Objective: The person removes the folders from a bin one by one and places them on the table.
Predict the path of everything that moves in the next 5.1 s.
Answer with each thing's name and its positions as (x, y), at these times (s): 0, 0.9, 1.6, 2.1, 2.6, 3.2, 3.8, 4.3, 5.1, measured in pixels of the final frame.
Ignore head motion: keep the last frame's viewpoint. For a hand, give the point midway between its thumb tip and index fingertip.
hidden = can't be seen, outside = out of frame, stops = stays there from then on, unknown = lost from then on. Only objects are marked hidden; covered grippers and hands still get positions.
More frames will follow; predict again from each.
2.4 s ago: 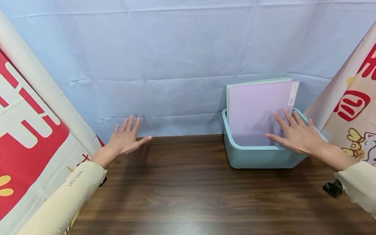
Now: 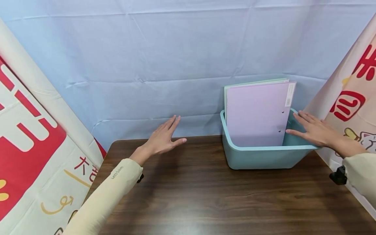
left hand: (187, 128) (205, 125) (221, 120) (229, 116) (235, 114) (239, 110) (242, 107) (246, 106) (249, 108)

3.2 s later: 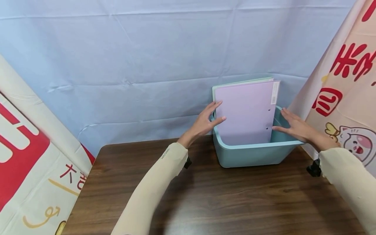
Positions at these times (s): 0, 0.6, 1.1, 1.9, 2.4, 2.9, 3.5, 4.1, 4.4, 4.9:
purple folder: (244, 114) (244, 114) (245, 115) (246, 116) (245, 116) (244, 114) (242, 107) (237, 101) (233, 99) (228, 95)
left hand: (227, 109) (230, 107) (234, 106) (237, 108) (237, 108) (236, 106) (230, 103) (220, 100) (214, 101) (206, 99)

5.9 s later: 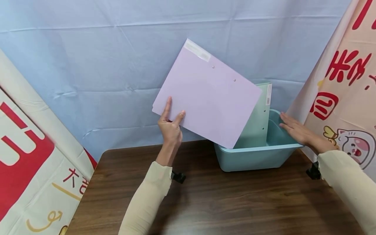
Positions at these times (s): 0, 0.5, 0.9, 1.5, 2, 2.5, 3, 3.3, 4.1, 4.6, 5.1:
purple folder: (206, 95) (197, 95) (189, 98) (170, 107) (154, 122) (143, 137) (140, 154) (136, 159) (130, 165) (123, 171) (118, 176)
left hand: (182, 105) (170, 106) (161, 107) (140, 109) (126, 116) (119, 125) (121, 131) (121, 134) (117, 139) (113, 146) (112, 152)

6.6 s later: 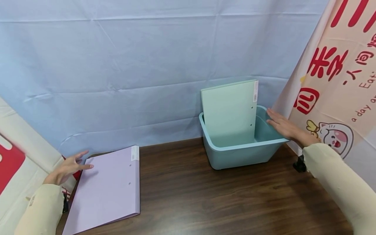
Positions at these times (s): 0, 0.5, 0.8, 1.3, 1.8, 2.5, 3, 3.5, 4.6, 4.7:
left hand: (95, 158) (101, 149) (111, 142) (119, 140) (131, 138) (145, 134) (154, 132) (163, 130) (182, 124) (184, 124)

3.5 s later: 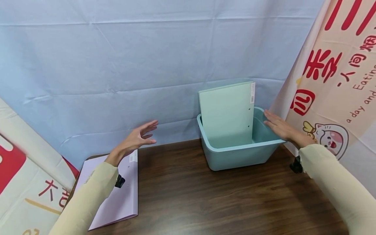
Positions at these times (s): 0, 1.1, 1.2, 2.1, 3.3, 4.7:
left hand: (161, 131) (180, 126) (182, 125) (196, 121) (210, 113) (219, 108)

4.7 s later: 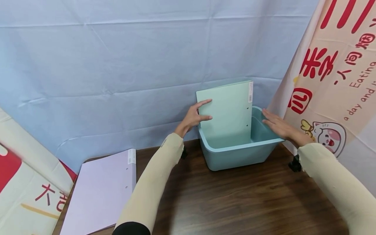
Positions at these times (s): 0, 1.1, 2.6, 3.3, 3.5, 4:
mint green folder: (226, 116) (227, 117) (225, 110) (223, 105) (222, 104) (217, 102)
left hand: (217, 108) (219, 110) (212, 106) (207, 106) (205, 105) (198, 105)

